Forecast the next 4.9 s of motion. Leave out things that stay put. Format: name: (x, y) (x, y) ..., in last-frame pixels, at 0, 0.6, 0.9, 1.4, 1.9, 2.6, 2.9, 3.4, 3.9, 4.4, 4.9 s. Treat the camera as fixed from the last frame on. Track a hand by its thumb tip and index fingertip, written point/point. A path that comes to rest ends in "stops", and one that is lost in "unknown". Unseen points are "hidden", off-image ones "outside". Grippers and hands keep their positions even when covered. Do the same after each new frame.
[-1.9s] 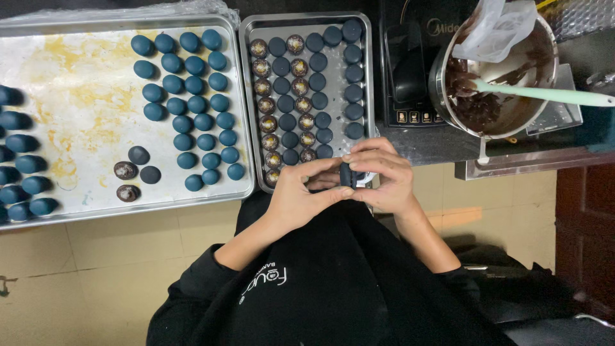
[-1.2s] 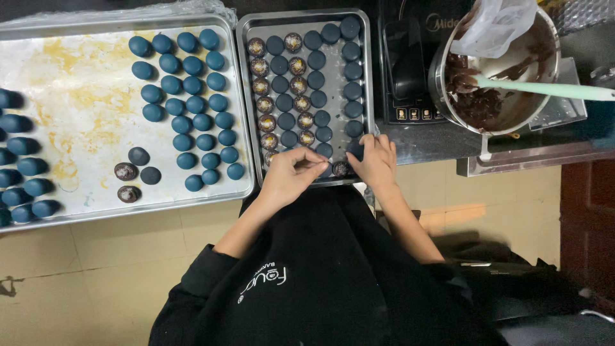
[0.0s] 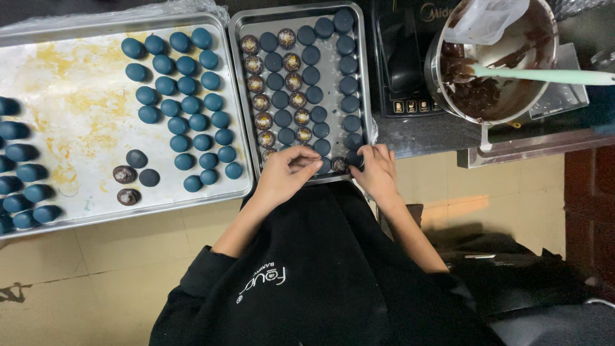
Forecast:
dark plain macaron shell: (354, 160) (341, 164) (341, 165) (340, 157) (338, 160) (336, 163) (335, 164) (338, 163) (337, 160) (338, 161) (349, 162)
left hand: (318, 164)/(317, 157) (317, 165)/(316, 157) (317, 164)/(315, 156) (321, 162)/(322, 148) (327, 161)/(333, 153) (324, 160)/(330, 155) (325, 164)/(330, 156) (328, 163)/(335, 156) (327, 162)/(333, 151) (329, 164)/(334, 151) (303, 149)/(306, 137)
right hand: (352, 168)/(360, 153) (341, 176)/(347, 158) (337, 175)/(345, 156) (336, 166)/(353, 146) (333, 174)/(349, 146) (330, 178)/(339, 146) (330, 180)/(340, 147) (333, 178)/(346, 145) (337, 178)/(348, 138) (339, 177)/(349, 139) (351, 175)/(350, 149)

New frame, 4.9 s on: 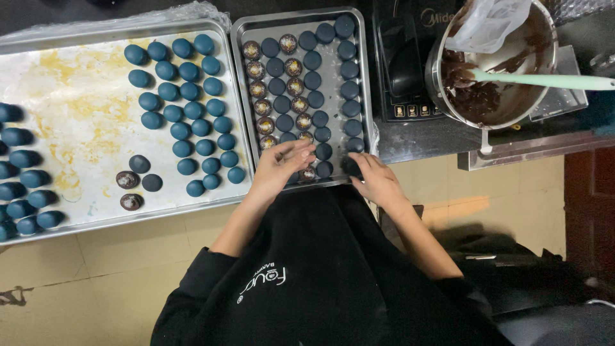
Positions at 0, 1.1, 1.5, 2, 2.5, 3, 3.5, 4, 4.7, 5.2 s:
dark plain macaron shell: (324, 169) (324, 169) (324, 169) (324, 169) (324, 169) (324, 169) (324, 169) (324, 169) (326, 169) (305, 174)
left hand: (305, 154)/(308, 141) (268, 162)/(273, 162) (258, 163)/(262, 162) (257, 162)/(261, 160) (260, 163)/(262, 161) (263, 165)/(265, 162) (261, 166)/(267, 167) (266, 163)/(272, 161) stops
right hand: (352, 179)/(352, 153) (330, 63)/(328, 41) (307, 54)/(307, 25) (309, 49)/(310, 19) (310, 52)/(311, 24) (306, 48)/(306, 21) (324, 130)/(330, 120) (323, 180)/(333, 172) (321, 178)/(332, 166) (318, 181)/(300, 168)

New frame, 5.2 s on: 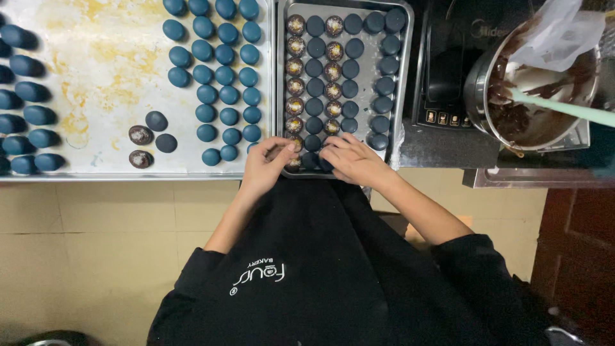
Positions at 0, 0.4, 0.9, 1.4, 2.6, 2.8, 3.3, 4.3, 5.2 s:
dark plain macaron shell: (327, 162) (323, 164) (328, 158) (334, 150) (353, 161) (351, 159) (375, 47) (373, 56) (373, 56)
chocolate-topped macaron shell: hidden hidden hidden (326, 151) (346, 161) (345, 159) (374, 50) (372, 59) (372, 59)
left hand: (291, 146)/(295, 145) (284, 148)/(288, 146) (288, 146)/(292, 143) (304, 146)/(309, 138) (342, 168)/(344, 149) (340, 164)/(342, 143) (310, 154)/(311, 135) (315, 152)/(315, 141) (305, 150)/(304, 141)
right hand: (338, 172)/(324, 155) (338, 172)/(317, 157) (338, 172)/(317, 157) (331, 167)/(333, 133) (347, 180)/(363, 137) (348, 177)/(361, 133) (370, 63)/(379, 30) (346, 159)/(345, 135) (347, 156)/(345, 134)

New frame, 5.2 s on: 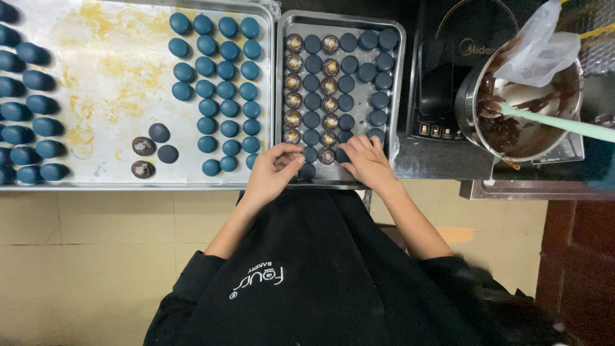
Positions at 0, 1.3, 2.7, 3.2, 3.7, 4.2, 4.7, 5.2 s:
dark plain macaron shell: (342, 155) (328, 155) (339, 175) (343, 176) (370, 116) (365, 88) (365, 83) (365, 83)
chocolate-topped macaron shell: (327, 156) hidden (332, 175) (337, 176) (367, 118) (364, 90) stops
left hand: (302, 161)/(301, 152) (297, 161)/(297, 152) (329, 184)/(333, 164) (334, 187)/(335, 164) (324, 169)/(321, 142) (312, 168)/(309, 145) (305, 163)/(302, 143) (280, 148)/(280, 148)
right hand: (344, 167)/(341, 146) (319, 166)/(333, 147) (330, 195)/(347, 156) (333, 195)/(348, 160) (363, 130)/(380, 104) (359, 100)/(369, 76) (354, 116)/(361, 100) (341, 148)/(349, 134)

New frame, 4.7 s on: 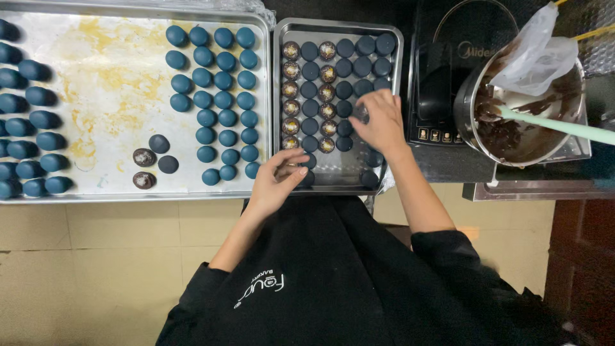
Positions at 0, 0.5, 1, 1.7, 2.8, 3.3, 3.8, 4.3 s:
chocolate-topped shell with white flakes: (144, 180) (144, 180) (140, 181) (144, 180) (203, 161) (270, 162) (317, 164) (334, 144)
dark plain macaron shell: (168, 164) (168, 164) (168, 164) (170, 164) (210, 153) (275, 158) (322, 160) (336, 142)
left hand: (304, 171)/(300, 151) (278, 157)/(278, 156) (149, 175)/(136, 167) (164, 183)/(136, 177) (207, 177)/(181, 151) (265, 182)/(252, 151) (318, 182)/(310, 151) (323, 178)/(314, 139)
right hand: (352, 122)/(359, 106) (340, 154)/(348, 140) (327, 146)/(330, 134) (180, 177)/(174, 157) (214, 163)/(212, 144) (282, 166)/(276, 146) (326, 171)/(320, 151) (345, 153)/(348, 130)

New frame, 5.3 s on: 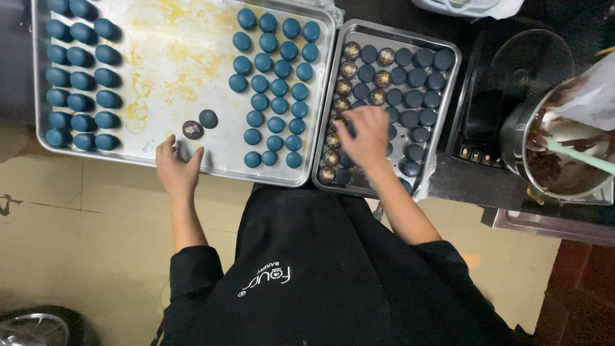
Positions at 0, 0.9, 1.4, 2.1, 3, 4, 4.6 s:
chocolate-topped shell with white flakes: (192, 130) (197, 128) (260, 126) (340, 163) (366, 172) (358, 163) (359, 163)
dark plain macaron shell: (209, 118) (213, 114) (284, 121) (351, 160) (372, 172) (362, 162) (362, 162)
left hand: (201, 149)/(173, 136) (207, 136)/(187, 121) (267, 144)/(252, 115) (337, 182)/(340, 144) (361, 191)/(364, 155) (350, 163)/(357, 154) (347, 154)/(356, 161)
right hand: (339, 125)/(345, 115) (216, 126)/(217, 107) (290, 128)/(280, 112) (352, 180)/(353, 146) (370, 192)/(372, 159) (370, 179)/(372, 151) (362, 180)/(368, 152)

